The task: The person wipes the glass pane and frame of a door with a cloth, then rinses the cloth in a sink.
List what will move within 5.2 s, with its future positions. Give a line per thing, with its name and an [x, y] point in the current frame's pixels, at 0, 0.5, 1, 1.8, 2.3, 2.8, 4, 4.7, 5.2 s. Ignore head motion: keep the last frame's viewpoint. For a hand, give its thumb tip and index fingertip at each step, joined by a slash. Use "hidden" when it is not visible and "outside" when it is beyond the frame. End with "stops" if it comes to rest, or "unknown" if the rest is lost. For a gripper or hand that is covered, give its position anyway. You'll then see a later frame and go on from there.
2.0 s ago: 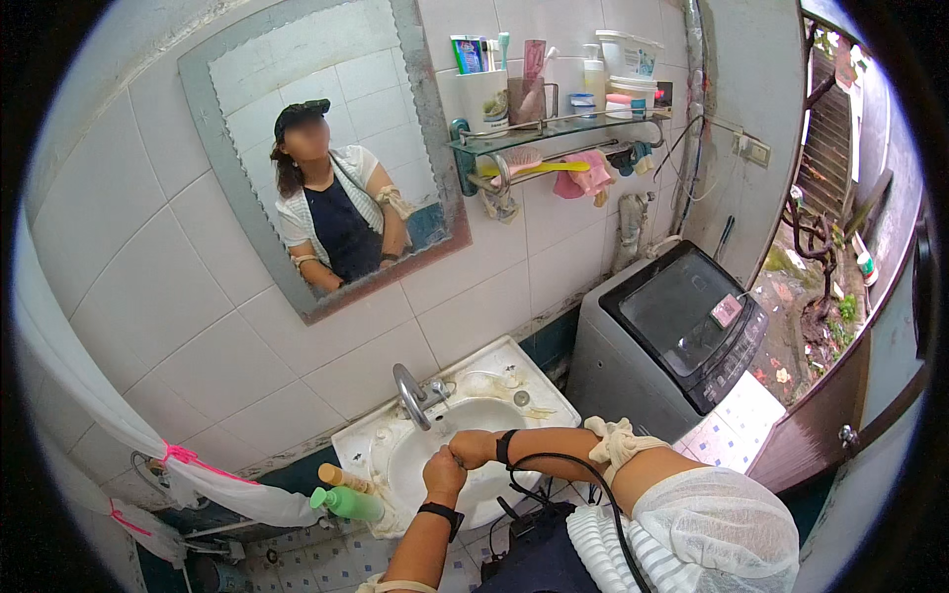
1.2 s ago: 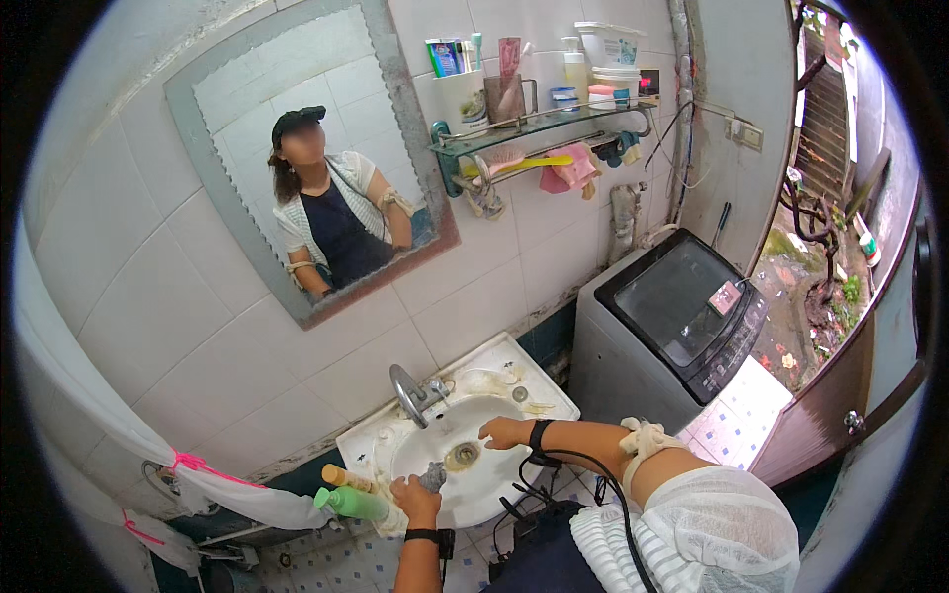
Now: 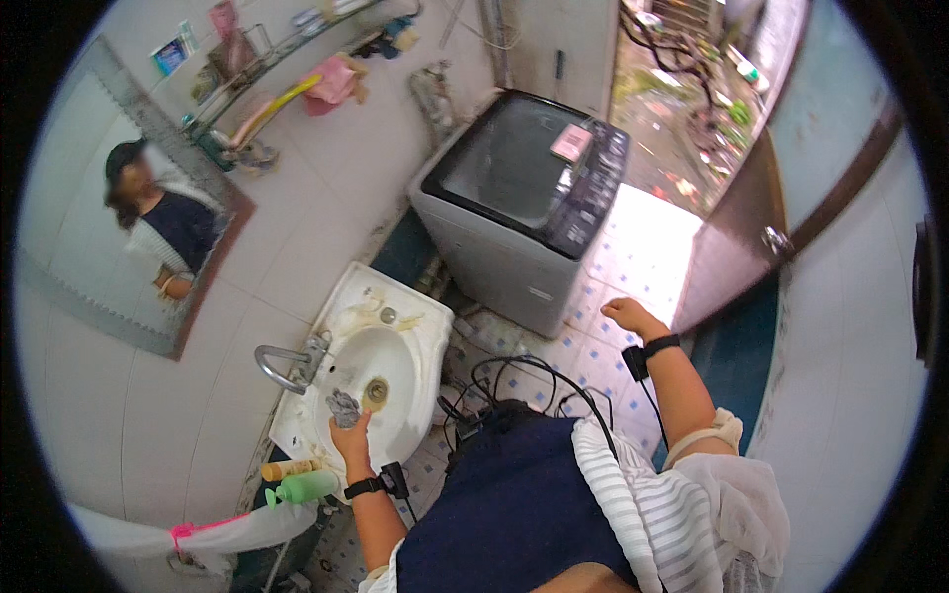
gray cleaning cloth: [342, 408] [431, 342] [703, 341] [764, 341] [785, 349] [766, 342] [805, 376] [819, 372] [827, 344]
brown door with frosted glass pane: [793, 156] [793, 156] [793, 156] [793, 156] [793, 156] [793, 156] [793, 156] [834, 129] [832, 112]
left hand: [368, 408]/[346, 410] [451, 358]/[422, 339] [698, 374]/[695, 320] [751, 309]/[741, 291] [769, 363]/[777, 326] [762, 312]/[755, 309] [819, 290]/[822, 263] [875, 213]/[862, 151] [854, 178]/[849, 122]
right hand: [601, 312]/[604, 315] [657, 390]/[658, 386] [706, 351]/[702, 337] [788, 357]/[784, 350] [795, 347]/[789, 333] [797, 344]/[785, 339] [823, 385]/[820, 361] [847, 393]/[839, 368] [854, 362]/[844, 339]

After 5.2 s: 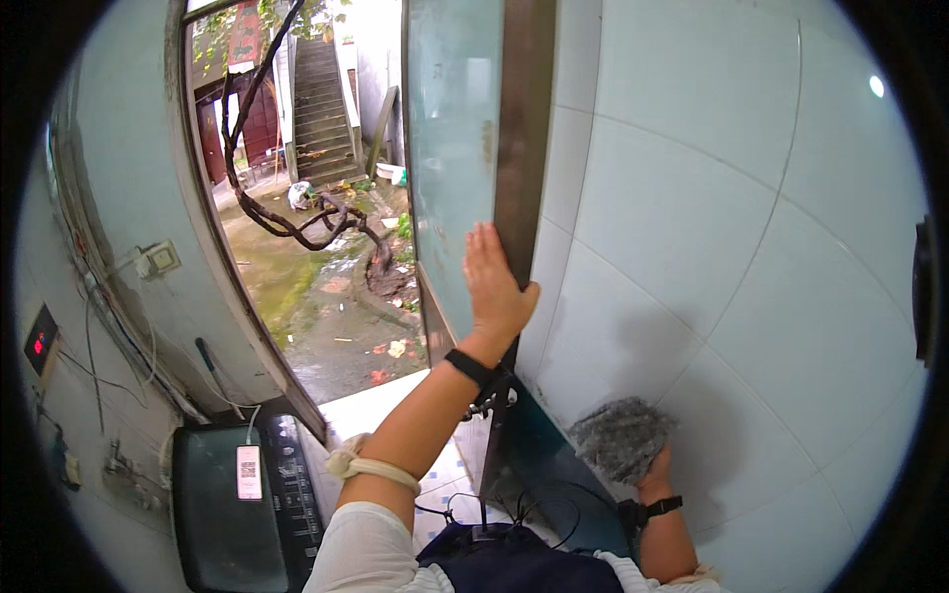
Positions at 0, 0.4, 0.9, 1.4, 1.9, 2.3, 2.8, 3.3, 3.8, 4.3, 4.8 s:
gray cleaning cloth: [621, 437] [566, 401] [522, 376] [379, 217] [363, 188] [364, 173] [331, 116] [253, 36] [221, 4] [210, 75] [224, 110]
brown door with frosted glass pane: [467, 200] [387, 221] [351, 222] [299, 183] [294, 166] [299, 153] [294, 146] [280, 145] stops
left hand: [529, 281]/[484, 224] [351, 298]/[328, 288] [252, 307]/[245, 311] [215, 294]/[205, 293] [223, 261]/[194, 255] [231, 241]/[206, 232] [236, 239]/[218, 222] [240, 239]/[223, 222] stops
right hand: [667, 418]/[637, 409] [594, 380]/[557, 377] [532, 367]/[510, 359] [368, 244]/[358, 231] [351, 210]/[345, 200] [356, 188]/[351, 167] [324, 139]/[314, 121] [242, 58]/[245, 45] [203, 25]/[213, 15] [197, 109]/[202, 96] [205, 126]/[204, 110]

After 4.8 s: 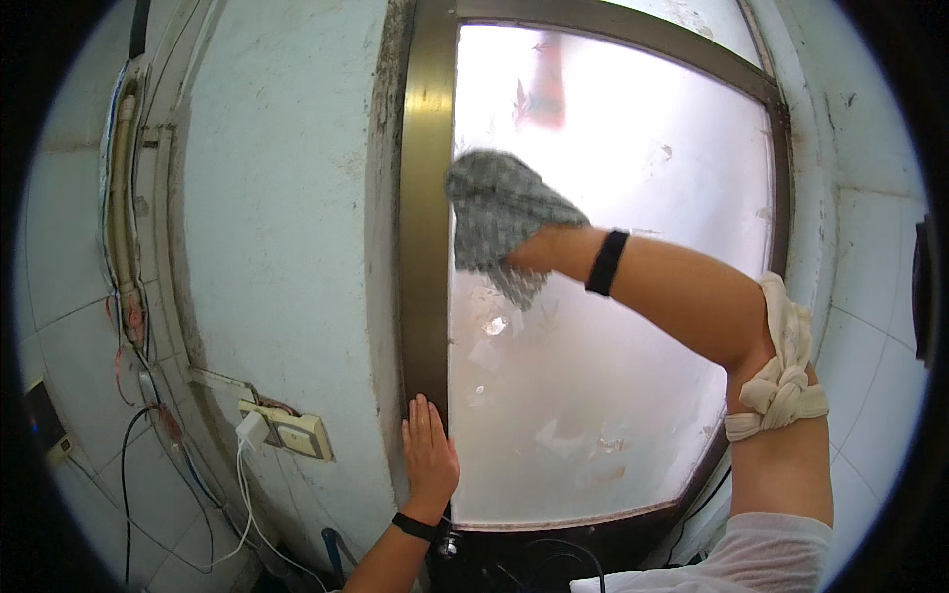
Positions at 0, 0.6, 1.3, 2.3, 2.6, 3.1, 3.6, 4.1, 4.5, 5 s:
gray cleaning cloth: [501, 212] [457, 27] [639, 40] [759, 190] [747, 144] [545, 55] [687, 87] [754, 103] [760, 103] [743, 108]
left hand: [448, 444]/[429, 408] [444, 451]/[424, 414] [446, 445]/[422, 411] [427, 445]/[411, 407] [423, 447]/[407, 411] [427, 451]/[409, 412] [437, 444]/[414, 411] [440, 442]/[418, 412] [438, 440]/[416, 410] [431, 442]/[415, 409]
right hand: [454, 232]/[444, 193] [450, 53]/[461, 47] [642, 62]/[648, 61] [744, 169]/[748, 160] [731, 142]/[730, 134] [554, 73]/[554, 72] [694, 98]/[694, 98] [734, 97]/[736, 99] [728, 98]/[731, 104] [724, 122]/[732, 127]

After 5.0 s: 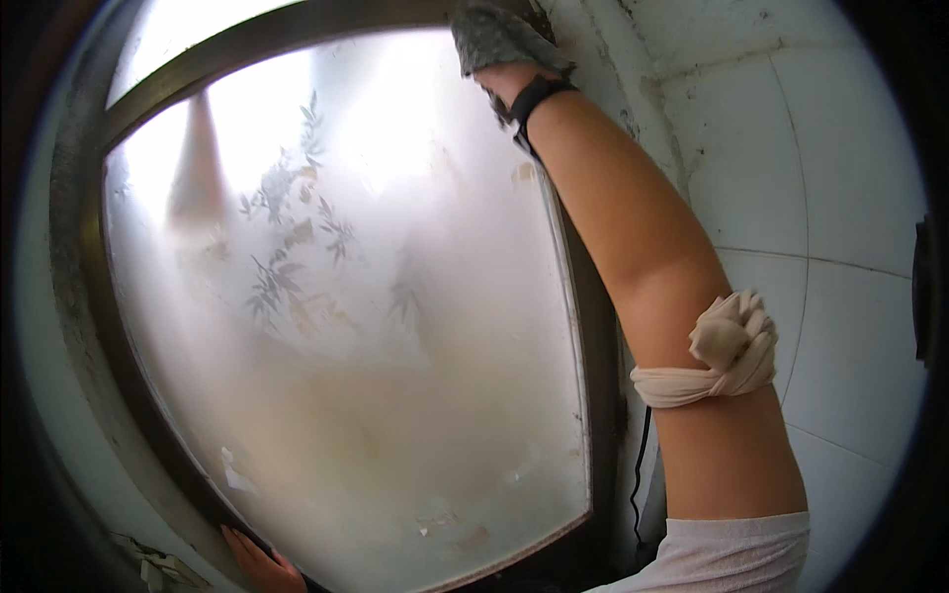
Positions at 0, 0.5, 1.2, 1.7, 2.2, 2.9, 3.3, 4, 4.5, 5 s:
gray cleaning cloth: [498, 40] [532, 115] [597, 311] [543, 221] [515, 261] [358, 284] [370, 92] [130, 300] [238, 456] [369, 587]
left hand: [271, 550]/[236, 528] [263, 555]/[230, 530] [266, 551]/[233, 528] [265, 546]/[234, 525] [269, 574]/[235, 549] [270, 587]/[241, 568] outside outside outside outside
right hand: [473, 69]/[492, 71] [503, 101]/[520, 89] [568, 311]/[562, 295] [507, 226]/[498, 205] [477, 271]/[469, 239] [380, 265]/[368, 225] [330, 67]/[337, 76] [120, 264]/[127, 253] [241, 456]/[211, 425] [366, 586]/[342, 575]

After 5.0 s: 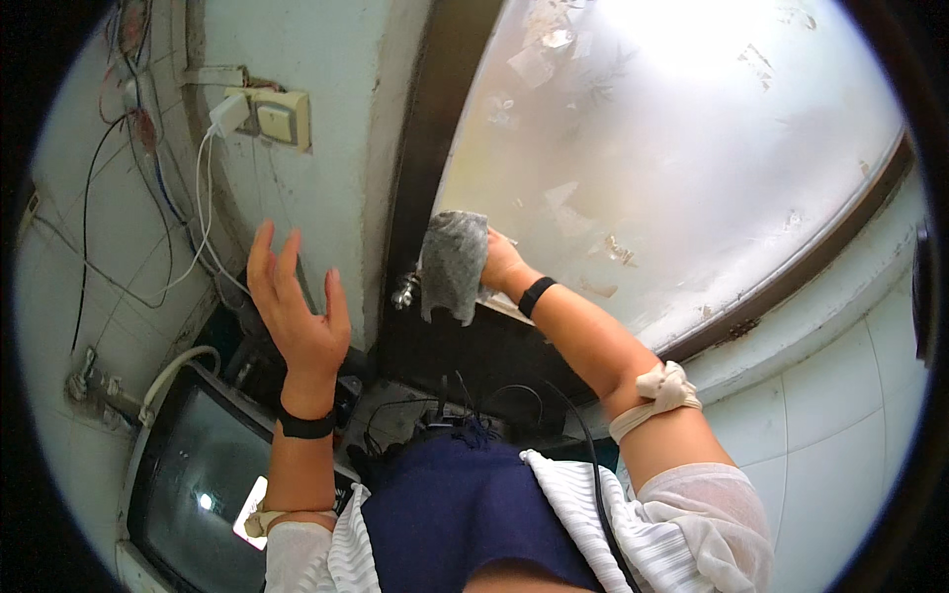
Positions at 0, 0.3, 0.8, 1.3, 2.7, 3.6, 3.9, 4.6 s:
gray cleaning cloth: [452, 262] [494, 115] [451, 141] [438, 289] [533, 328] [553, 351] [525, 338] [582, 365]
left hand: [321, 274]/[292, 235] [291, 288]/[259, 254] [302, 276]/[272, 242] [295, 304]/[268, 270] [365, 294]/[352, 254] [376, 297]/[368, 258] [353, 303]/[343, 266] [388, 298]/[383, 259]
right hand: [452, 259]/[439, 233] [489, 75]/[488, 46] [434, 94]/[435, 60] [426, 288]/[417, 263] [518, 325]/[515, 308] [546, 342]/[541, 334] [512, 333]/[513, 309] [576, 353]/[572, 351]

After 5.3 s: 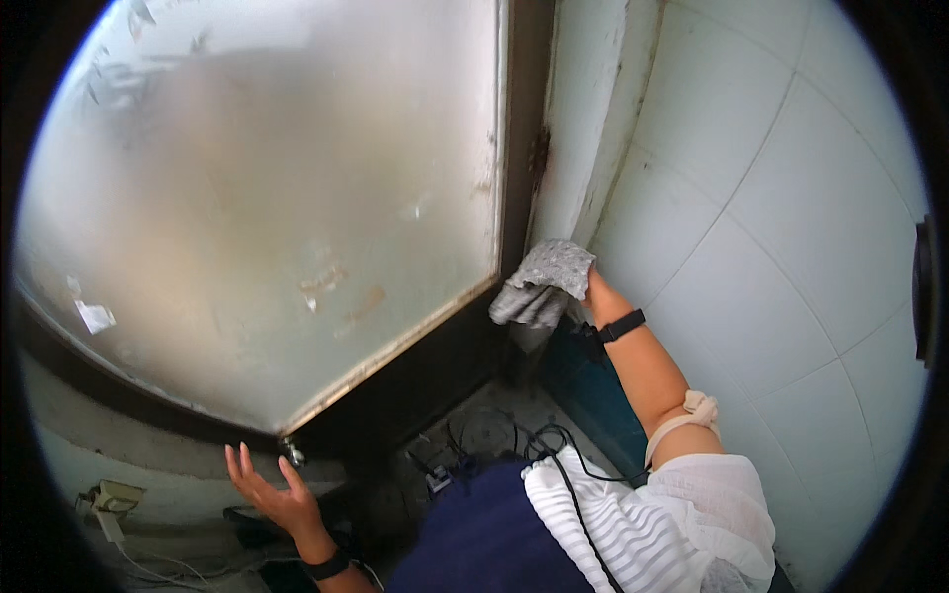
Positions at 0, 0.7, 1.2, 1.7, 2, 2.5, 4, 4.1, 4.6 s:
gray cleaning cloth: [544, 280] [474, 18] [499, 255] [512, 205] [440, 219] [509, 221] [514, 302] [511, 297] [528, 309]
left hand: [275, 462]/[241, 447] [264, 462]/[232, 449] [260, 460]/[227, 444] [258, 471]/[226, 457] [263, 469]/[229, 454] [263, 461]/[230, 442] unknown
right hand: [526, 280]/[526, 284] outside [485, 249]/[487, 221] [492, 187]/[493, 157] [424, 222]/[424, 184] [491, 205]/[485, 175] [507, 306]/[503, 291] [502, 300]/[498, 282] [518, 303]/[509, 297]

